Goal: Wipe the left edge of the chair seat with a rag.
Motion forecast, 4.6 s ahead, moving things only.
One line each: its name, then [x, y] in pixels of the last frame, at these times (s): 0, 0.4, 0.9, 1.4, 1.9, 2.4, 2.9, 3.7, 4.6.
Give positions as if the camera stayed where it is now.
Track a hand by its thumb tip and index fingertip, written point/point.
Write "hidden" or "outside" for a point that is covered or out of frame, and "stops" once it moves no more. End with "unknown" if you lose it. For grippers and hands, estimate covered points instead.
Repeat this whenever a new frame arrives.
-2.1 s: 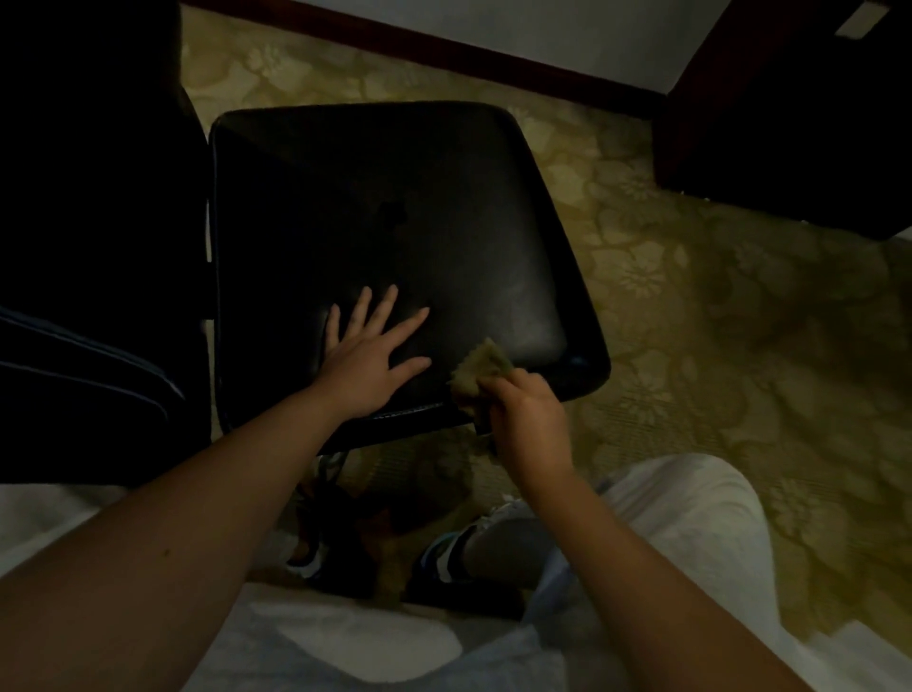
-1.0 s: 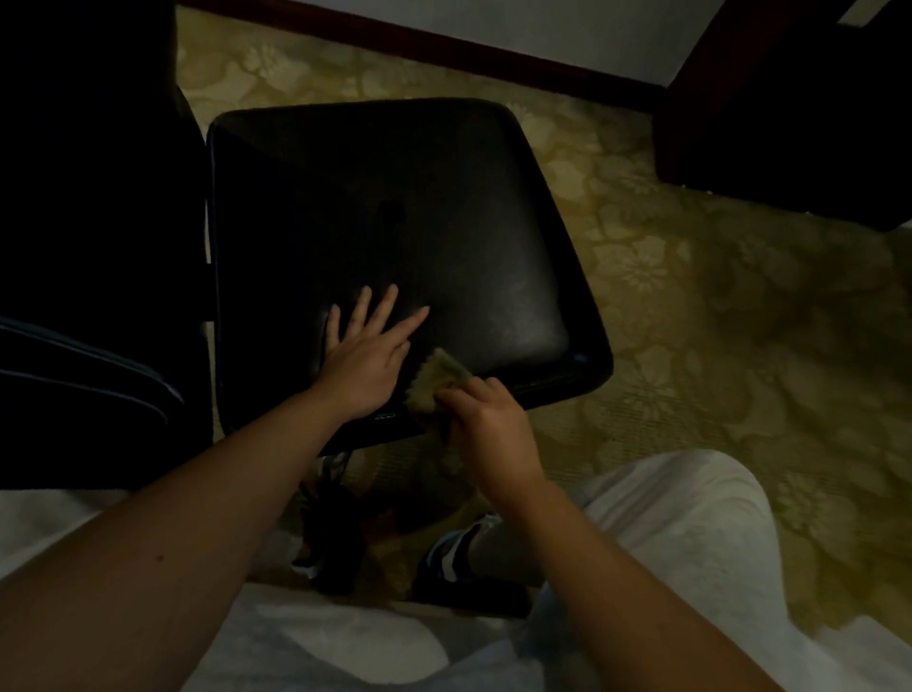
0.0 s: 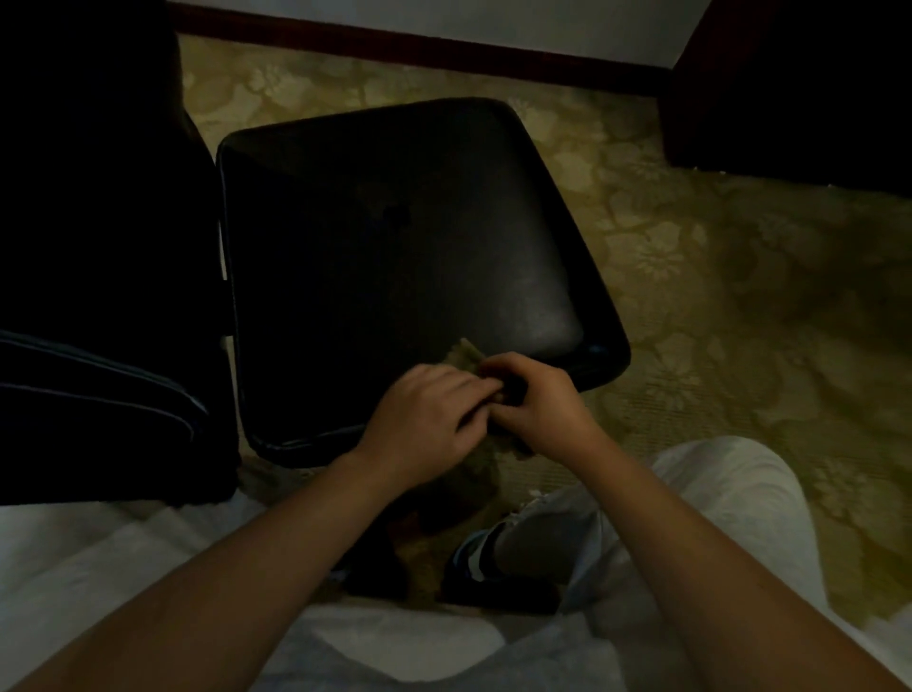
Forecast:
olive green rag: [473, 371] [491, 387] [448, 391] [457, 380] [449, 383] [431, 384] [397, 390] [383, 397] [373, 395]
left hand: [485, 407]/[494, 384] [499, 419]/[497, 395] [440, 432]/[451, 414] [455, 425]/[466, 407] [460, 422]/[465, 406] [443, 422]/[452, 402] [408, 434]/[418, 407] [389, 436]/[402, 416] [379, 445]/[392, 414]
right hand: [479, 408]/[477, 367] [514, 335]/[501, 318] [498, 342]/[491, 305] [492, 345]/[488, 304] [481, 359]/[488, 305] [480, 359]/[489, 305] [469, 367]/[481, 314] [469, 367]/[481, 316] [432, 369]/[446, 319]

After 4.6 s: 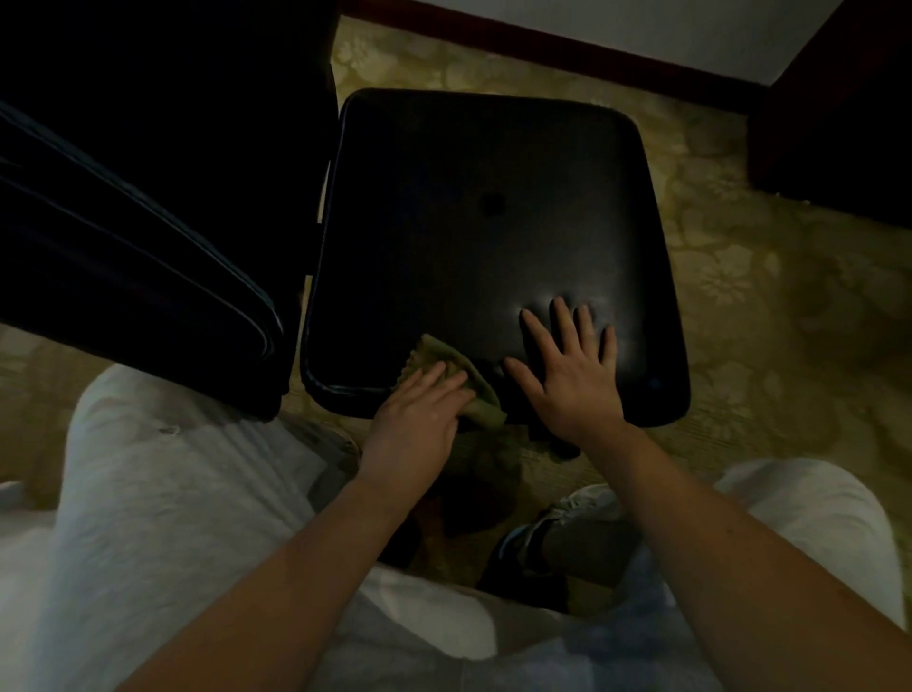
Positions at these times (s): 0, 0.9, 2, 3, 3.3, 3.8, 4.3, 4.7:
olive green rag: [449, 374] [439, 373] [425, 373] [400, 374] [390, 374] [371, 374] [373, 375] [380, 375]
left hand: [447, 424]/[466, 395] [439, 426]/[454, 396] [428, 426]/[441, 397] [401, 423]/[413, 390] [391, 420]/[402, 389] [375, 416]/[385, 384] [373, 415]/[383, 386] [381, 419]/[390, 383]
right hand: [511, 358]/[529, 311] [511, 358]/[529, 313] [511, 359]/[530, 312] [510, 358]/[529, 312] [504, 350]/[528, 306] [428, 344]/[437, 292] stops

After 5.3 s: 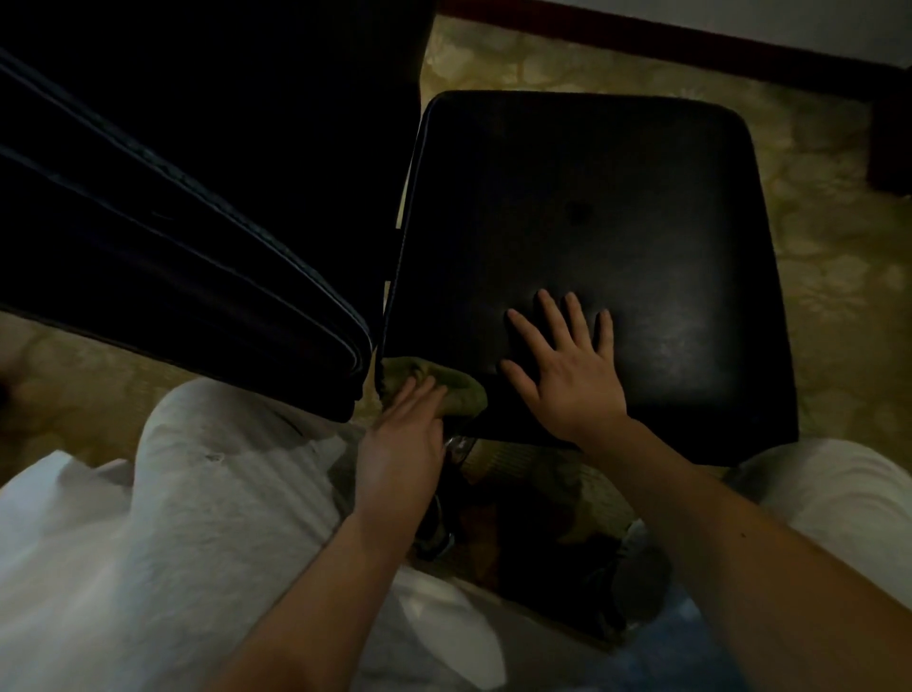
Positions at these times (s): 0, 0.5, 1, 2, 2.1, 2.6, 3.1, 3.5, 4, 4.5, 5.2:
olive green rag: [432, 385] [419, 370] [416, 359] [421, 356] [419, 348] [422, 342] [423, 341] [425, 330] [424, 317] [423, 307] [426, 295]
left hand: [430, 429]/[439, 394] [413, 396]/[414, 369] [403, 377]/[408, 355] [408, 377]/[414, 356] [407, 369]/[416, 349] [410, 365]/[417, 341] [412, 365]/[415, 342] [414, 349]/[418, 328] [414, 335]/[427, 317] [413, 326]/[427, 306] [415, 314]/[428, 297]
right hand: [506, 359]/[516, 310] [505, 359]/[515, 308] [506, 358]/[515, 308] [506, 360]/[516, 309] [506, 359]/[516, 309] [508, 316]/[514, 278] stops

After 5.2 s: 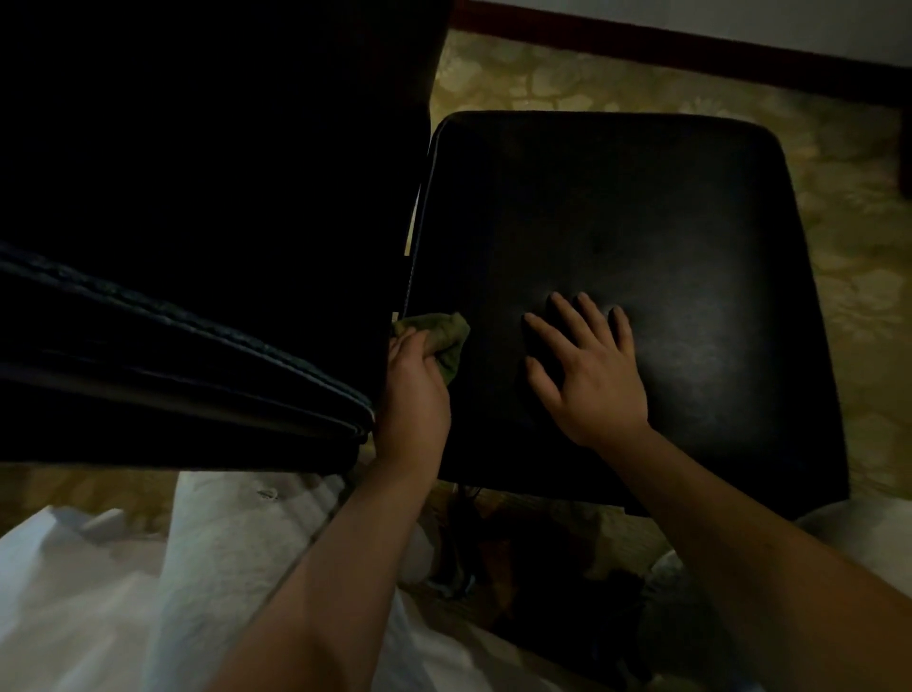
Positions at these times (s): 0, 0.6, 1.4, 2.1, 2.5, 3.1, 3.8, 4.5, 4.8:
olive green rag: [436, 337] [439, 326] [438, 345] [444, 322] [445, 307] [442, 302] [445, 295] [446, 285] [444, 292]
left hand: [424, 358]/[438, 337] [428, 348]/[442, 336] [427, 366]/[431, 350] [429, 343]/[437, 327] [433, 325]/[443, 310] [432, 320]/[441, 308] [433, 311]/[446, 299] [431, 301]/[440, 288] [431, 310]/[438, 295]
right hand: [531, 357]/[532, 314] [531, 358]/[532, 315] [528, 359]/[531, 304] [502, 327]/[513, 273] [499, 327]/[514, 273] [502, 326]/[516, 273] stops

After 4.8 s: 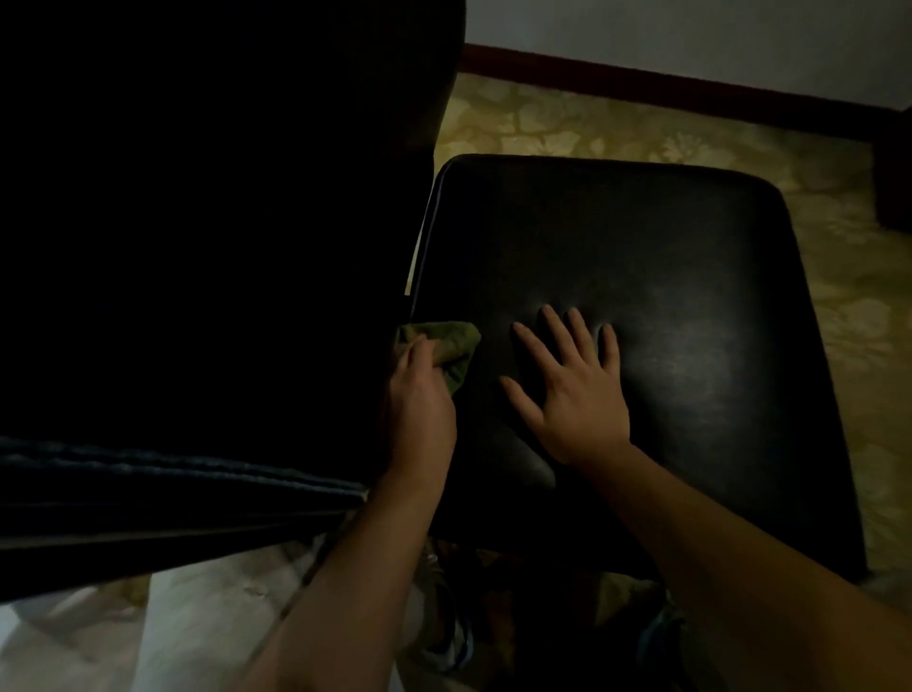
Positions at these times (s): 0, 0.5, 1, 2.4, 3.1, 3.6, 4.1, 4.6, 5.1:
olive green rag: [445, 345] [446, 323] [445, 321] [441, 334] [447, 295] [452, 300] [453, 289] stops
left hand: [432, 364]/[438, 349] [433, 341]/[441, 330] [435, 342]/[440, 332] [434, 364]/[443, 339] [440, 314]/[448, 298] [445, 322]/[453, 303] [463, 306]/[448, 288] [463, 301]/[461, 303] [456, 299]/[454, 296]
right hand: [504, 376]/[520, 324] [525, 358]/[527, 312] [525, 355]/[528, 313] [525, 353]/[530, 312] [525, 355]/[530, 315] [522, 354]/[529, 313] [523, 355]/[528, 314] [523, 354]/[528, 314] [517, 326]/[521, 288]

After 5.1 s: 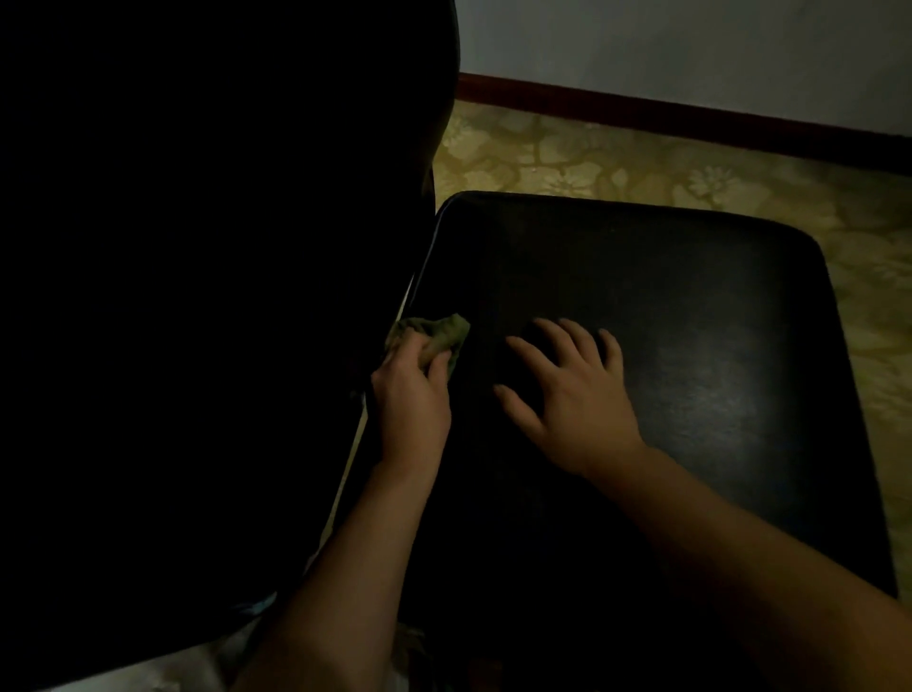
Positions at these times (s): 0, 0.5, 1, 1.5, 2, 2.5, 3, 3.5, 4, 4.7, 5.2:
olive green rag: [435, 337] [443, 287] [444, 281] [447, 289] [444, 292] [448, 283] [449, 280] [455, 260] [458, 252] [459, 248] [461, 244]
left hand: [438, 349]/[436, 345] [448, 295]/[444, 291] [446, 290]/[441, 284] [454, 297]/[451, 294] [446, 303]/[442, 296] [450, 297]/[446, 290] [454, 294]/[446, 284] [457, 278]/[451, 271] [461, 268]/[455, 259] [464, 263]/[458, 256] [462, 256]/[456, 252]
right hand: [500, 384]/[510, 339] [503, 352]/[508, 312] [505, 351]/[510, 315] [506, 352]/[512, 315] [507, 351]/[511, 315] [507, 350]/[512, 314] [510, 342]/[511, 306] [523, 310]/[529, 282] [523, 309]/[528, 281] [527, 297]/[532, 272] [525, 279]/[530, 265]

